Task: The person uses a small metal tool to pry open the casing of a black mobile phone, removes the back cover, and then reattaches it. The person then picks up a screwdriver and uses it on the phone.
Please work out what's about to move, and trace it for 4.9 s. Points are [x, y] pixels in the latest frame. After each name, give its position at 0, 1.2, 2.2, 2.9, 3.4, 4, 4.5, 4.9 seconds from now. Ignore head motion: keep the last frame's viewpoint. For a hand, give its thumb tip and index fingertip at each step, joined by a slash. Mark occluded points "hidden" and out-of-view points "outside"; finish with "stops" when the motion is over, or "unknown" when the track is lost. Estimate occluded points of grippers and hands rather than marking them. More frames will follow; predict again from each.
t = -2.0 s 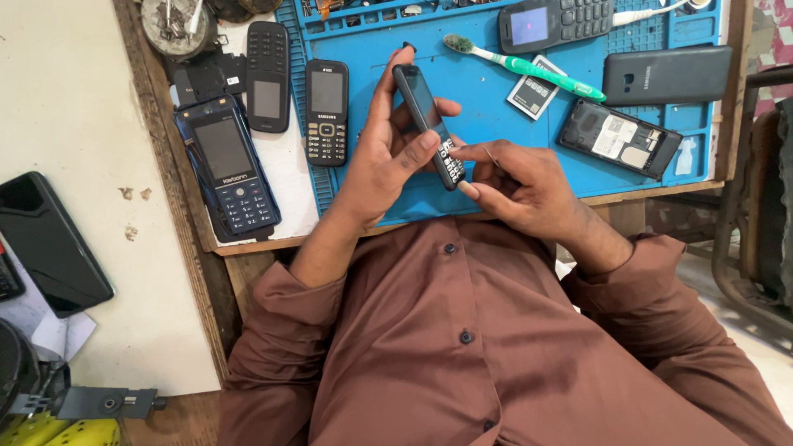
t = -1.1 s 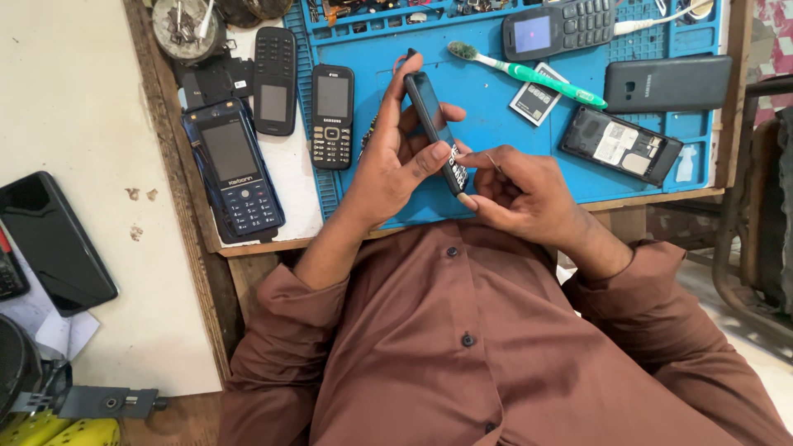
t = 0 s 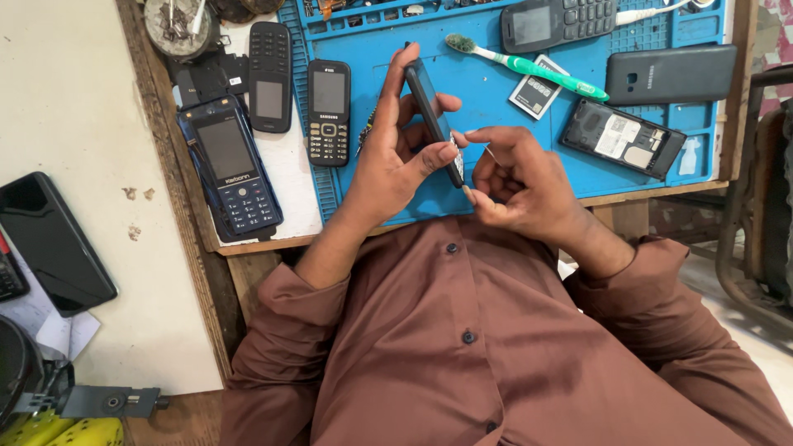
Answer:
black Samsung phone with white keys and open back: [434, 124] [440, 123] [421, 116] [382, 97] [386, 98] [398, 97] stops
pointed metal tweezers: [496, 160] [478, 185] [475, 180] [463, 155] stops
left hand: [458, 151]/[406, 50] [465, 179]/[406, 51] [458, 160]/[377, 49] [431, 134]/[325, 54] [434, 132]/[328, 56] [444, 135]/[340, 53] stops
right hand: [470, 196]/[472, 136] [478, 193]/[472, 156] [472, 173]/[505, 144] [469, 164]/[461, 145] [469, 161]/[458, 144] [478, 168]/[461, 148] [489, 170]/[460, 149] [488, 170]/[459, 152]

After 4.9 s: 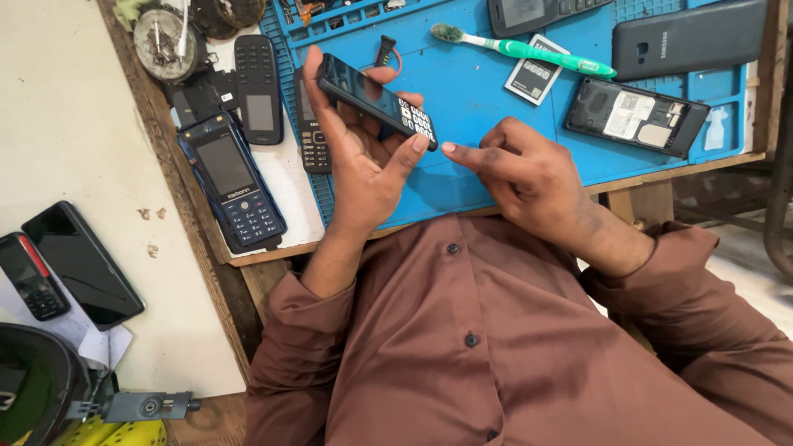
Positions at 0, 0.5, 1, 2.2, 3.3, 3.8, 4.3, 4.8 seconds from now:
black Samsung phone with white keys and open back: [377, 102] [380, 102] [379, 104] [374, 112] [377, 111] [377, 110] [380, 110] [391, 113]
left hand: [428, 139]/[314, 64] [430, 138]/[319, 67] [433, 138]/[320, 71] [429, 137]/[311, 86] [432, 139]/[317, 87] [434, 135]/[315, 90] [436, 141]/[319, 87] [430, 143]/[327, 77]
right hand: [482, 165]/[446, 151] [479, 160]/[447, 148] [481, 161]/[452, 143] [468, 162]/[448, 137] [460, 162]/[459, 148] [463, 154]/[458, 142] [469, 158]/[460, 142] [465, 161]/[463, 142]

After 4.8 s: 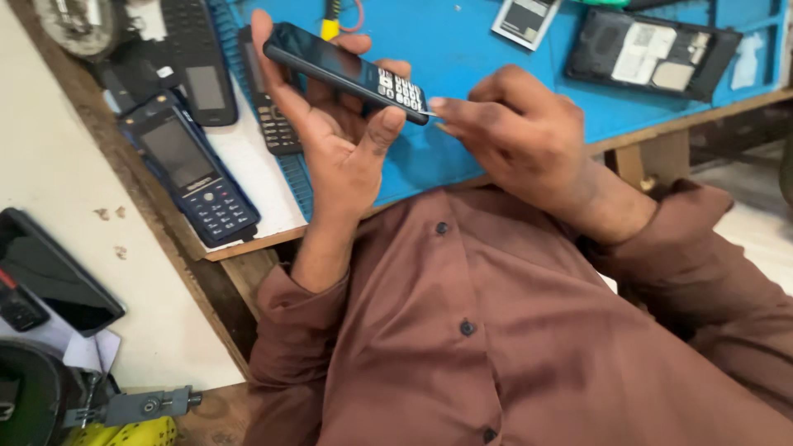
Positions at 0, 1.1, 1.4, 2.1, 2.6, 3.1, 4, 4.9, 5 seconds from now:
black Samsung phone with white keys and open back: [346, 74] [354, 78] [354, 75] [356, 77] [360, 77] [360, 77] [354, 87] [351, 97] [350, 96]
pointed metal tweezers: [446, 119] [478, 93] [475, 94] [473, 97] [474, 99] [474, 98] [463, 159] [395, 160] [395, 160]
left hand: [396, 110]/[262, 33] [358, 126]/[292, 19] [329, 136]/[291, 19] [321, 152]/[297, 9] [324, 154]/[315, 13] [324, 149]/[324, 11] [334, 195]/[326, 13] [326, 188]/[337, 37] [329, 187]/[336, 36]
right hand: [444, 126]/[438, 105] [467, 100]/[465, 78] [465, 102]/[464, 82] [462, 104]/[456, 82] [462, 107]/[458, 86] [461, 106]/[456, 86] [421, 209]/[406, 152] [347, 202]/[334, 188] [347, 202]/[337, 189]

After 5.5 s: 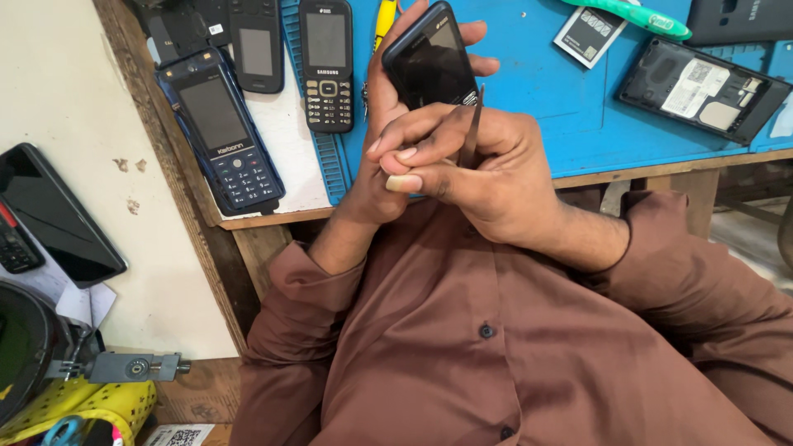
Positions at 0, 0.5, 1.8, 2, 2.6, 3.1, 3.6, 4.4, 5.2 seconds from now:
black Samsung phone with white keys and open back: [435, 74] [444, 80] [450, 83] [457, 90] [444, 86] [444, 84] [442, 79] [442, 84] [435, 70]
pointed metal tweezers: [471, 136] [460, 133] [461, 130] [460, 135] [549, 46] [557, 71] [561, 80] [521, 119] [534, 127]
left hand: [400, 187]/[417, 10] [396, 172]/[429, 6] [384, 162]/[435, 9] [413, 141]/[451, 13] [358, 148]/[437, 3] [380, 133]/outside [454, 107]/outside [461, 102]/outside [460, 106]/outside
right hand: [408, 181]/[409, 175] [408, 178]/[401, 159] [420, 179]/[419, 166] [416, 185]/[419, 172] [531, 62]/[483, 83] [549, 81]/[523, 50] [522, 94]/[515, 52] [474, 172]/[482, 102] [493, 160]/[481, 118]

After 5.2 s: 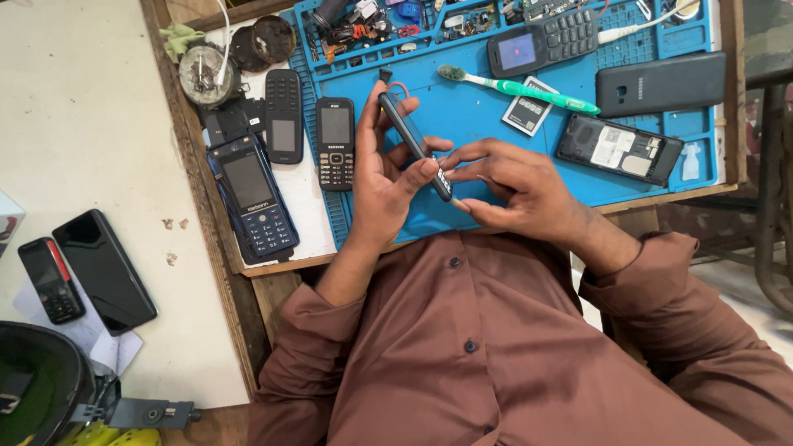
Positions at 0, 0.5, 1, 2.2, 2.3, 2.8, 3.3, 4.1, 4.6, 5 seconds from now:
black Samsung phone with white keys and open back: [416, 146] [418, 149] [411, 144] [406, 149] [410, 152] [416, 157] [419, 165] [410, 160] [411, 159] [427, 167]
pointed metal tweezers: [491, 182] [493, 183] [491, 169] [559, 4] [550, 7] [526, 22] hidden hidden hidden hidden
left hand: [433, 167]/[379, 87] [429, 163]/[386, 91] [395, 136]/[399, 90] [397, 142]/[403, 101] [404, 143]/[411, 108] [412, 150]/[414, 113] [411, 167]/[411, 114] [395, 157]/[418, 116] [370, 140]/[429, 127] [390, 143]/[429, 150]
right hand: [465, 208]/[452, 177] [466, 194]/[455, 172] [480, 171]/[456, 153] outside outside [542, 19]/[528, 5] [443, 202]/[437, 161] [455, 192]/[455, 140] [463, 166]/[458, 135] [463, 170]/[460, 137]

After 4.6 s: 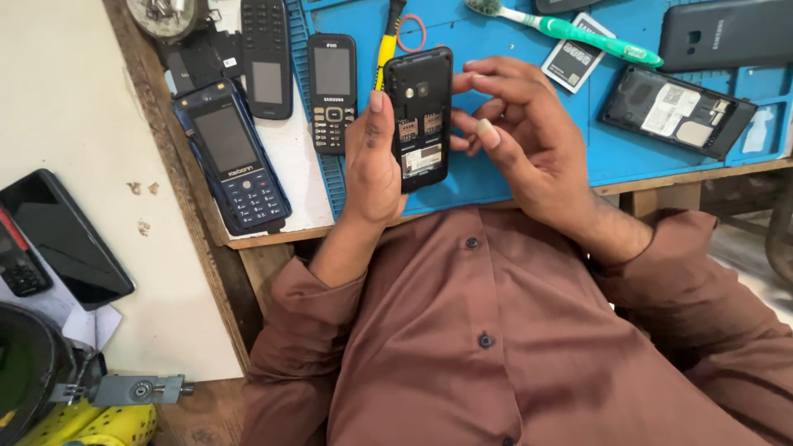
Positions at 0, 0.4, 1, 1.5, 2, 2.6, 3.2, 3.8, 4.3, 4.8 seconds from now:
black Samsung phone with white keys and open back: [419, 119] [436, 127] [446, 133] [452, 129] [454, 130] [454, 122] [452, 128] [460, 129] [463, 127] [466, 121]
left hand: [367, 93]/[442, 75] [392, 95]/[439, 104] [418, 110]/[450, 96] [408, 119]/[454, 95] [415, 112]/[451, 90] [416, 108]/[448, 92] [413, 107]/[447, 93] [428, 112]/[453, 97] [440, 118]/[447, 99] [438, 120]/[446, 102]
right hand: [483, 130]/[479, 89] [482, 133]/[481, 90] [478, 131]/[473, 112] [482, 119]/[483, 86] [486, 114]/[487, 84] [488, 109]/[490, 69] [485, 113]/[486, 72] [491, 110]/[485, 64] [496, 108]/[490, 65] [498, 105]/[493, 67]

